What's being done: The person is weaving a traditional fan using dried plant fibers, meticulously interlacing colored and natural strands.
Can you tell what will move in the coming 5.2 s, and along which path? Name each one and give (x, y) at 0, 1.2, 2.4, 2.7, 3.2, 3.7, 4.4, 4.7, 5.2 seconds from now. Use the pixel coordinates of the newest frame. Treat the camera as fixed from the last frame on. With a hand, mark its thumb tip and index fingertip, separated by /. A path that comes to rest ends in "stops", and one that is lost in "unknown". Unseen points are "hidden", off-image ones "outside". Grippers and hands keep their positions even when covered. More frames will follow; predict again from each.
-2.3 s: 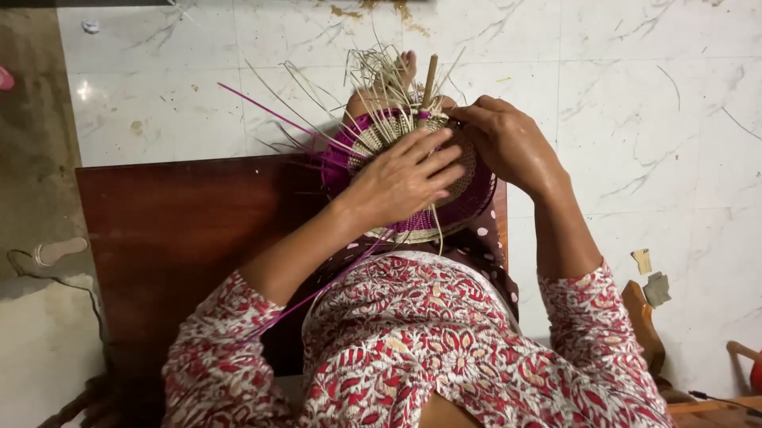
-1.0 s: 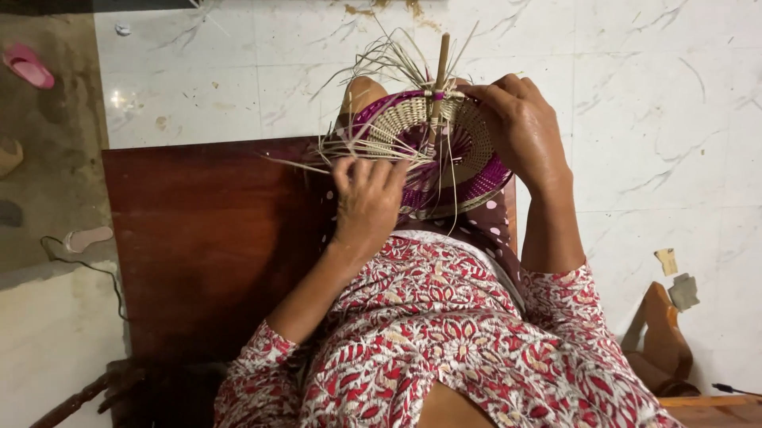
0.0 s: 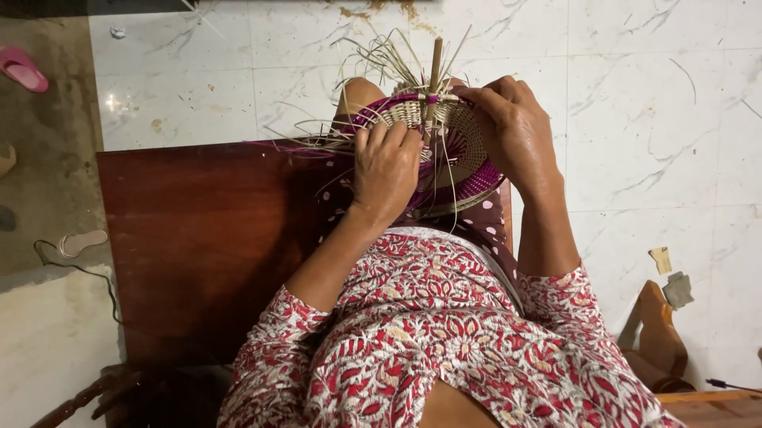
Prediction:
left hand: (423, 143)/(416, 141) (421, 147)/(414, 147) (425, 167)/(425, 166) (431, 209)/(440, 210) (405, 140)/(426, 126) (411, 119)/(427, 114) (417, 118)/(414, 122) (419, 122)/(426, 119) (418, 113)/(427, 110)
right hand: (472, 104)/(457, 90) (422, 167)/(424, 163) (432, 132)/(422, 155) (418, 132)/(414, 137) (417, 132)/(409, 136) (428, 140)/(417, 143) (454, 103)/(439, 111) (434, 116)/(424, 101) (417, 121)/(418, 108)

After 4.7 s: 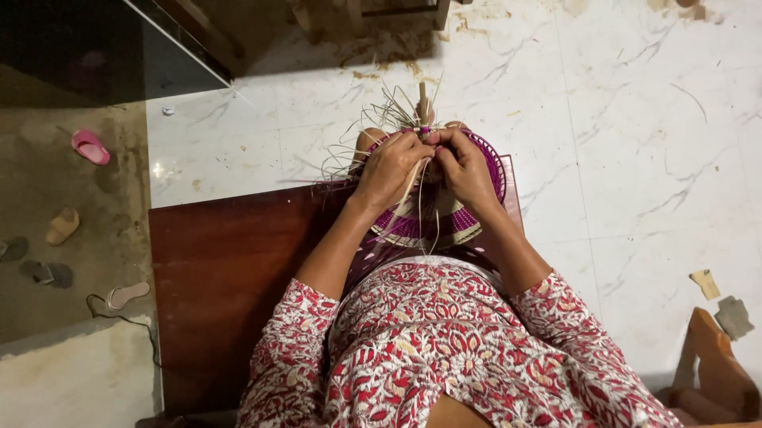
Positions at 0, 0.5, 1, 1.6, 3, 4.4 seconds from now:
left hand: (425, 159)/(431, 156) (422, 151)/(431, 148) (430, 158)/(427, 155) (423, 152)/(431, 139) (421, 160)/(424, 157) (409, 147)/(412, 144)
right hand: (437, 152)/(426, 141) (422, 158)/(423, 147) (427, 145)/(428, 139) (430, 148)/(429, 149) (433, 162)/(436, 148) (415, 156)/(420, 163)

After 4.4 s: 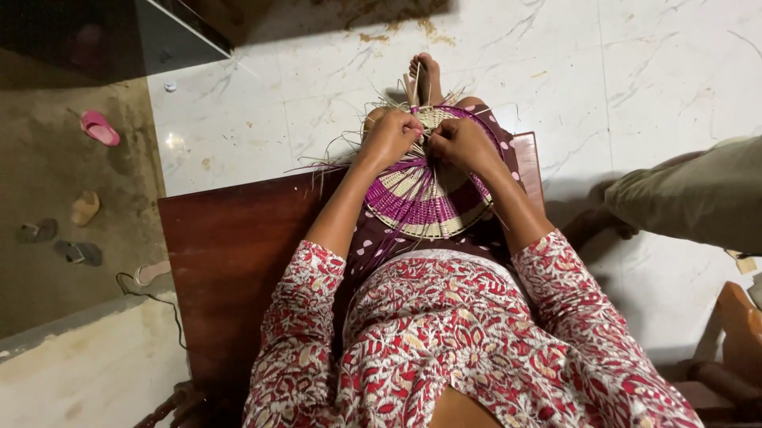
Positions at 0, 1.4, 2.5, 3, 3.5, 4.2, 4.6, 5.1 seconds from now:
left hand: (418, 131)/(422, 127) (402, 131)/(407, 125) (426, 135)/(430, 127) (423, 138)/(421, 138) (415, 133)/(417, 131) (414, 134)/(415, 135) (406, 126)/(409, 122) (401, 115)/(406, 115)
right hand: (426, 141)/(431, 147) (431, 136)/(431, 141) (426, 119)/(429, 129) (430, 135)/(434, 130) (468, 96)/(471, 102) (420, 139)/(427, 137) (432, 140)/(432, 129) (433, 151)/(429, 147)

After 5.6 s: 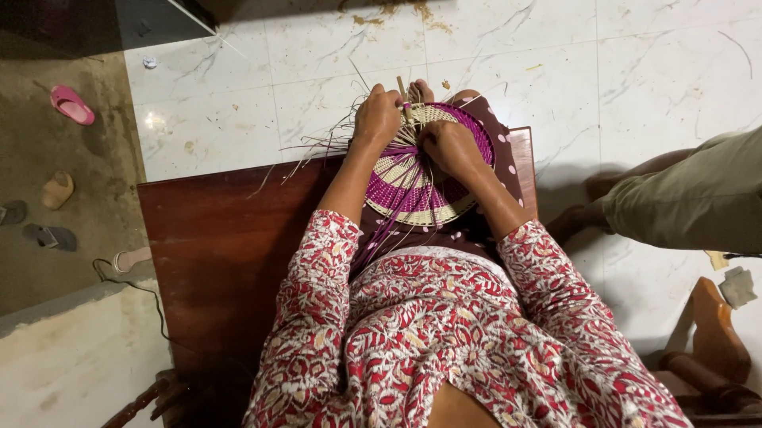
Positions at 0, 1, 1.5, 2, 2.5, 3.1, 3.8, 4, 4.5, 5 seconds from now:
purple and cream woven fan: (424, 164) (434, 166) (418, 156) (425, 182) (430, 186) (429, 191) (425, 192) (424, 191) (427, 183) (430, 185)
left hand: (390, 106)/(402, 107) (381, 130)/(383, 127) (364, 109)/(372, 94) (372, 141)/(392, 128) (379, 150)/(401, 135) (383, 146)/(401, 132) (376, 155)/(399, 139) (369, 156)/(391, 138) (373, 148)/(395, 136) (378, 149)/(399, 136)
right hand: (425, 143)/(420, 141) (491, 122)/(494, 113) (494, 127)/(487, 111) (483, 156)/(485, 147) (464, 144)/(465, 137) (448, 152)/(447, 144) (440, 147)/(440, 143) (459, 153)/(456, 124) (465, 179)/(471, 168) (470, 157)/(476, 151)

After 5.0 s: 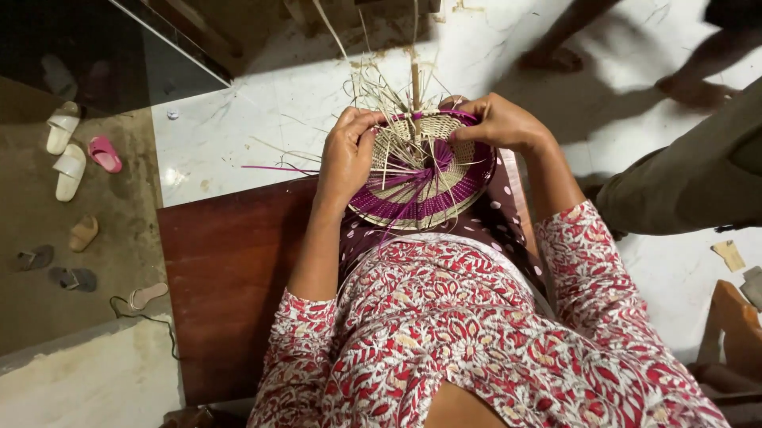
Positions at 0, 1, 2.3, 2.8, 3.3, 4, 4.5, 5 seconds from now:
left hand: (372, 136)/(390, 123) (373, 130)/(391, 117) (346, 127)/(327, 93) (369, 184)/(359, 163) (380, 158)/(364, 142) (402, 135)/(382, 140) (378, 161)/(357, 128) (383, 181)/(378, 181)
right hand: (456, 145)/(461, 140) (470, 174)/(471, 166) (420, 104)/(422, 106) (425, 86)/(426, 87) (420, 93)/(423, 95) (405, 102)/(411, 96) (412, 93)/(417, 97) (414, 92)/(420, 95)

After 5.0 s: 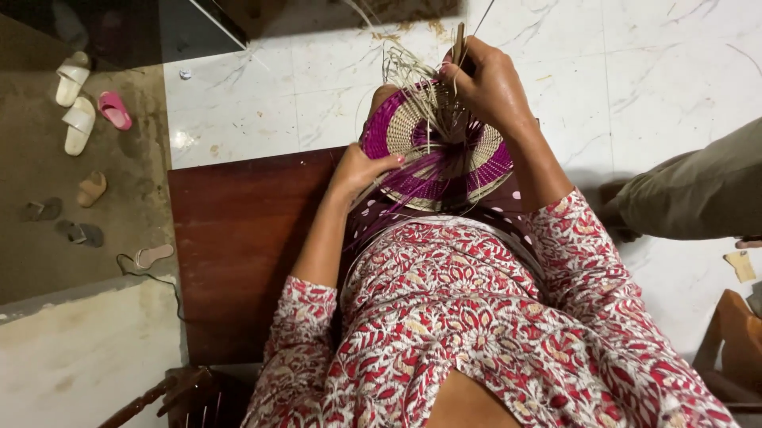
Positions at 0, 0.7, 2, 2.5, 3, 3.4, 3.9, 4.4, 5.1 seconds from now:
left hand: (404, 161)/(398, 160) (426, 114)/(394, 110) (417, 90)/(423, 84) (406, 88)/(413, 84) (416, 88)/(422, 88) (396, 86)/(403, 89) (404, 89)/(410, 89) (409, 89)/(414, 85) (411, 114)/(417, 109)
right hand: (447, 68)/(453, 72) (431, 78)/(443, 81) (457, 107)/(462, 84) (483, 160)/(484, 134) (466, 105)/(474, 98) (495, 160)/(493, 152) (489, 117)/(493, 119) (456, 96)/(457, 97) (463, 117)/(466, 109)

